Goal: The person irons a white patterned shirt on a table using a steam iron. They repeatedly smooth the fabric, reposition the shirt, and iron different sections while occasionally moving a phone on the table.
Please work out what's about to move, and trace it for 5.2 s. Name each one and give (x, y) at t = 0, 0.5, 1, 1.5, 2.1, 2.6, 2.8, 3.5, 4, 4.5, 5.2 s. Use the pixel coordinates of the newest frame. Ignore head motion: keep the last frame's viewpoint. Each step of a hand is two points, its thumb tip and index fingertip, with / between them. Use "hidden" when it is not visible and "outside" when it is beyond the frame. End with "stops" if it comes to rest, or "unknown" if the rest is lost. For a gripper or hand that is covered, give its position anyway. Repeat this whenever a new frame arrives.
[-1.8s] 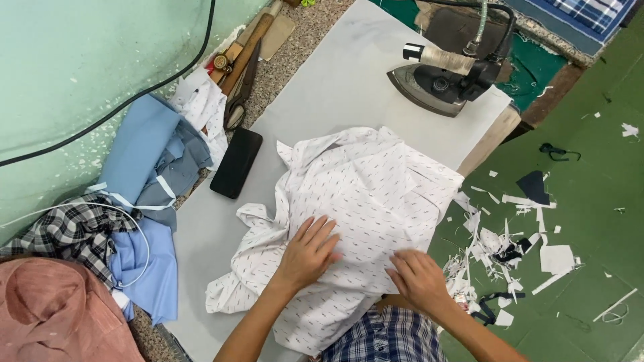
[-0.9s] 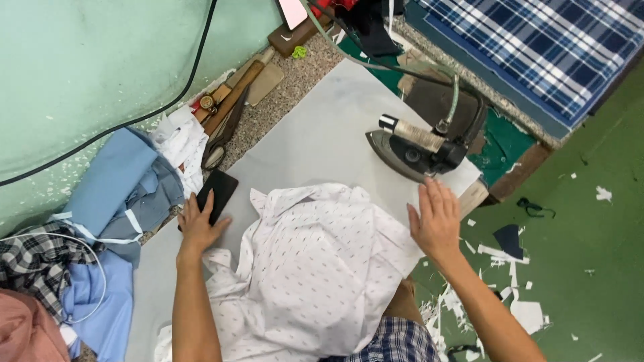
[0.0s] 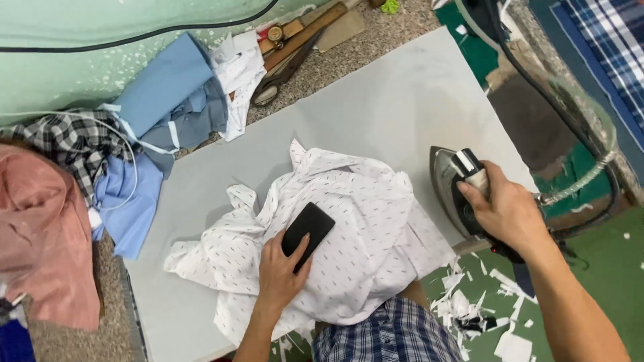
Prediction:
white patterned shirt: (322, 236) (322, 236) (322, 236) (322, 236) (322, 236) (322, 236) (322, 236) (322, 236) (302, 251) (304, 239) (312, 230)
steam iron: (471, 196) (341, 256) (335, 250) (340, 259) (423, 273) (480, 186) (465, 164) (455, 145) stops
dark phone-shaped pressing block: (307, 233) (282, 249) (283, 251) (285, 250) (331, 252) (403, 124) (416, 115) (400, 94) stops
left hand: (311, 255)/(309, 234) (285, 270)/(285, 250) (285, 274)/(287, 256) (286, 274)/(288, 254) (336, 272)/(333, 250) (410, 146)/(412, 125) (409, 136)/(416, 117) (304, 305)/(286, 286) (246, 295)/(245, 298) (309, 299)/(295, 273) (337, 246)/(326, 216)
right hand: (461, 187)/(479, 167) (322, 241)/(345, 245) (319, 238)/(340, 243) (324, 245)/(345, 249) (408, 255)/(427, 250) (478, 178)/(483, 155) (456, 156)/(461, 135) (390, 188)/(394, 168) (300, 159)/(310, 158) (370, 249)/(372, 244) (364, 246)/(368, 244)

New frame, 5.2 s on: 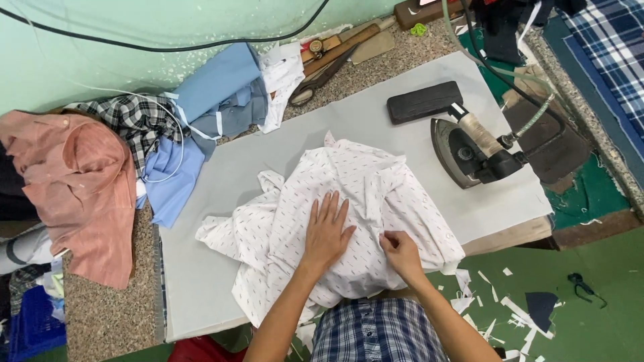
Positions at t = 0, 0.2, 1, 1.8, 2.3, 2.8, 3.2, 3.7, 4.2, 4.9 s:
steam iron: (473, 148) (473, 148) (473, 148) (467, 147) (417, 235) (352, 234) (357, 240) (366, 243) (464, 235) (464, 120)
dark phone-shaped pressing block: (425, 103) (425, 103) (425, 103) (425, 103) (425, 103) (425, 103) (425, 103) (425, 103) (424, 102) (304, 192)
left hand: (358, 226)/(349, 201) (368, 250)/(356, 217) (368, 229)/(352, 199) (368, 234)/(348, 202) (342, 227)/(345, 195) (314, 234)/(336, 178) (311, 235)/(336, 179) (312, 236)/(337, 181) (415, 138)/(414, 103) (312, 203)/(295, 187)
right hand: (381, 236)/(384, 236) (395, 230)/(398, 234) (370, 240)/(380, 221) (473, 141)/(480, 124) (409, 234)/(430, 218) (335, 226)/(356, 225) (345, 229)/(365, 230) (351, 239)/(372, 233) (455, 223)/(469, 216) (478, 138)/(477, 118)

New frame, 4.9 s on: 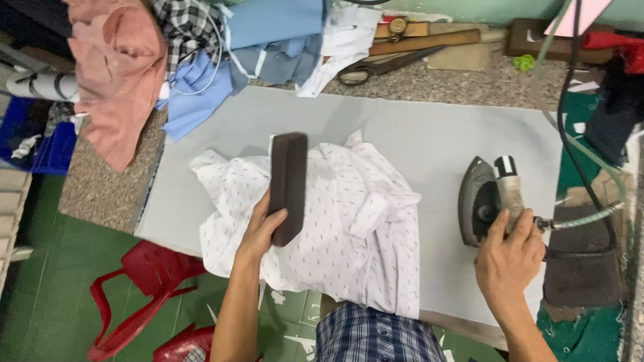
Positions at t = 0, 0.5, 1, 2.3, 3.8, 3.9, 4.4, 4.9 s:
white patterned shirt: (317, 216) (317, 216) (317, 216) (284, 239) (273, 335) (245, 312) (175, 203) (239, 178)
steam iron: (495, 203) (492, 209) (483, 289) (487, 232) stops
dark phone-shaped pressing block: (288, 188) (312, 222) (482, 184) (485, 168) stops
left hand: (287, 205)/(285, 176) (324, 241)/(312, 219) (470, 206)/(488, 184) (182, 218)/(175, 232) (211, 317)/(211, 315) (157, 303)/(156, 303) (256, 93)/(248, 91) (309, 250)/(320, 206)
right hand: (497, 230)/(509, 210) (492, 192)/(517, 181) (478, 281)/(495, 266) (283, 263)/(282, 249) outside (220, 360)/(236, 356) (266, 273)/(269, 272) (332, 258)/(343, 250)

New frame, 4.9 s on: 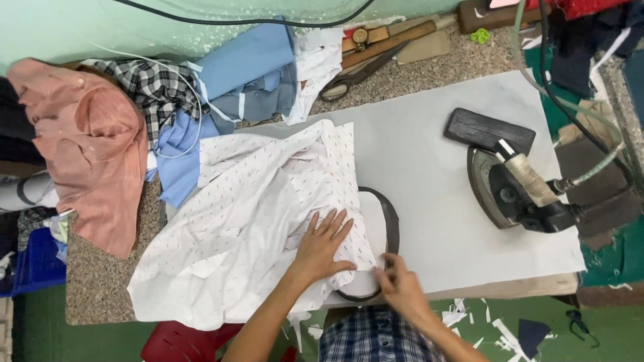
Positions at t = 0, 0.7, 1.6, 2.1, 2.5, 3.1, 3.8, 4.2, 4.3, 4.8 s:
steam iron: (515, 188) (512, 188) (357, 268) (357, 230) (360, 266) (360, 261) (367, 264) (375, 268) (374, 270) (363, 264)
dark phone-shaped pressing block: (489, 133) (489, 133) (489, 133) (489, 133) (489, 133) (489, 133) (425, 151) (326, 227) (321, 280) (259, 293)
left hand: (355, 266)/(351, 220) (381, 271)/(363, 232) (342, 215)/(357, 206) (341, 280)/(318, 232) (339, 296)/(305, 248) (411, 167)/(419, 147) (408, 169)/(421, 139) (316, 233)/(333, 202) (306, 277)/(335, 248) (249, 294)/(284, 285)
right hand: (381, 266)/(386, 254) (507, 171)/(515, 163) (351, 258)/(376, 263) (353, 203)/(370, 210) (352, 243)/(366, 250) (347, 244)/(366, 253) (352, 248)/(370, 250) (353, 254)/(371, 258) (352, 256)/(371, 258) (354, 238)/(375, 249)

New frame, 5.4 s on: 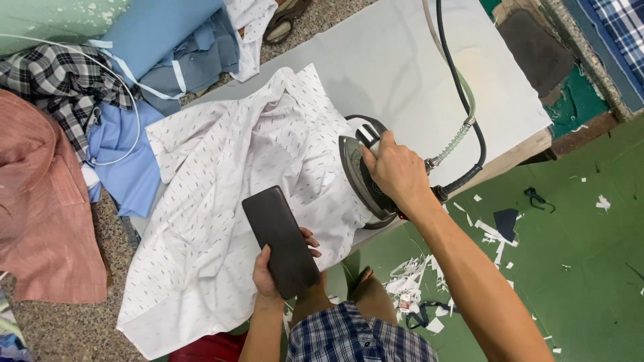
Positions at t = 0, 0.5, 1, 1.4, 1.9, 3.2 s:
white patterned shirt: (236, 196) (236, 196) (236, 196) (236, 196) (236, 196) (249, 210)
steam iron: (374, 173) (408, 179) (473, 116) (470, 100) (476, 90) (472, 102)
dark phone-shaped pressing block: (281, 241) (320, 180) (382, 154) (381, 76) (393, 71) (393, 71)
left hand: (268, 245)/(301, 228) (328, 183)/(301, 160) (397, 158)/(376, 143) (397, 91)/(379, 69) (362, 137)/(333, 113) (376, 205)/(362, 180)
right hand: (361, 147)/(387, 151) (396, 183)/(408, 173) (459, 114)/(462, 101) (452, 90)/(458, 78) (496, 114)/(489, 88) (386, 243)/(385, 214)

